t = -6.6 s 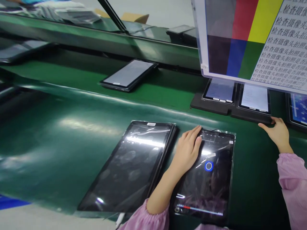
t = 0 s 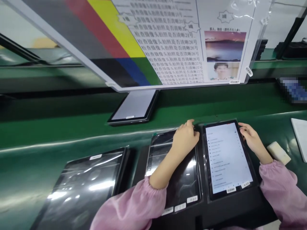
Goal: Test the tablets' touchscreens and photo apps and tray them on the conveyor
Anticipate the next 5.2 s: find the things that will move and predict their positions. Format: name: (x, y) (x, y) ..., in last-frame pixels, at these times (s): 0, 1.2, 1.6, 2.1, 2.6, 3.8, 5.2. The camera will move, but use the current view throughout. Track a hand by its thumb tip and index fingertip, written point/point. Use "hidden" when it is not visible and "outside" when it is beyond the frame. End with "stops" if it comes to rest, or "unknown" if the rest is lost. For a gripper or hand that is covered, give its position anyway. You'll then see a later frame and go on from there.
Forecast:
left hand: (193, 132)/(193, 122) (150, 139)/(152, 136) (157, 159)/(149, 140) (158, 199)/(144, 165) (169, 205)/(144, 180) (185, 186)/(151, 167) (167, 197)/(144, 172)
right hand: (240, 129)/(238, 125) (232, 167)/(235, 132) (232, 159)/(236, 131) (233, 156)/(236, 130) (233, 157)/(239, 128) (242, 167)/(246, 131) (241, 169)/(243, 132)

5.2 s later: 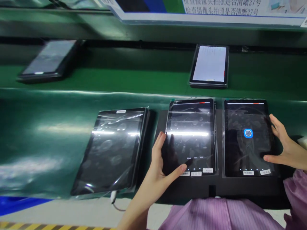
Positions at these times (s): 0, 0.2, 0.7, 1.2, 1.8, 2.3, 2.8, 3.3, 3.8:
tablet with three stickers: (190, 137) (190, 137) (190, 137) (190, 137) (190, 137) (190, 137) (190, 137) (190, 137) (181, 146)
right hand: (262, 155)/(270, 116) (262, 155)/(270, 116) (261, 154)/(270, 115) (262, 150)/(271, 115) (234, 160)/(239, 128) (254, 165)/(269, 130) (252, 169)/(268, 132) (262, 126)/(274, 104) (265, 108)/(258, 109)

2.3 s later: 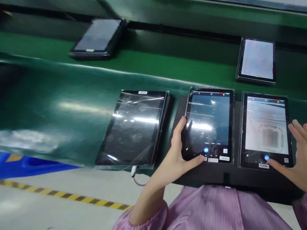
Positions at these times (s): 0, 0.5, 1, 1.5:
black foam tray: (235, 171) (235, 171) (235, 171) (235, 163)
tablet with three stickers: (209, 125) (209, 125) (209, 125) (200, 131)
tablet with two stickers: (266, 131) (266, 131) (266, 131) (261, 135)
left hand: (203, 154)/(184, 119) (195, 136)/(181, 111) (194, 93)/(190, 89) (182, 82)/(185, 90)
right hand: (269, 157)/(289, 126) (267, 161)/(287, 128) (279, 123)/(292, 103) (282, 106)/(272, 107)

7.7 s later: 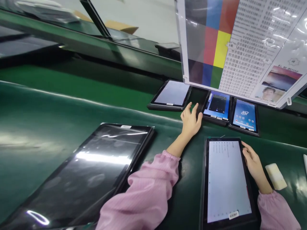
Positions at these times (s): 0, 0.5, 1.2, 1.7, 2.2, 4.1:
black tablet with one sticker: (172, 94) (172, 94) (172, 94) (191, 98) (193, 100) (159, 177)
left hand: (200, 113)/(198, 105) (212, 118)/(215, 112) (223, 118)/(225, 119) (192, 109)/(185, 99) (185, 117)/(175, 107) outside/(102, 211)
right hand: (243, 148)/(241, 143) (243, 148)/(241, 143) (244, 148)/(240, 144) (236, 163)/(231, 157) (215, 187)/(207, 175) (239, 204)/(223, 210)

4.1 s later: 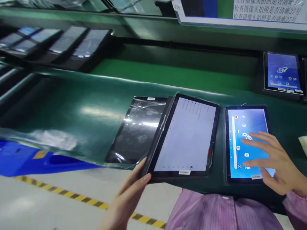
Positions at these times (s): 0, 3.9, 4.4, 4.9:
left hand: (148, 172)/(150, 156) (104, 157)/(111, 149) (155, 149)/(162, 144) (164, 151)/(171, 147)
right hand: (260, 168)/(243, 170) (274, 151)/(261, 148) (246, 149)/(235, 140) (243, 143)/(233, 136)

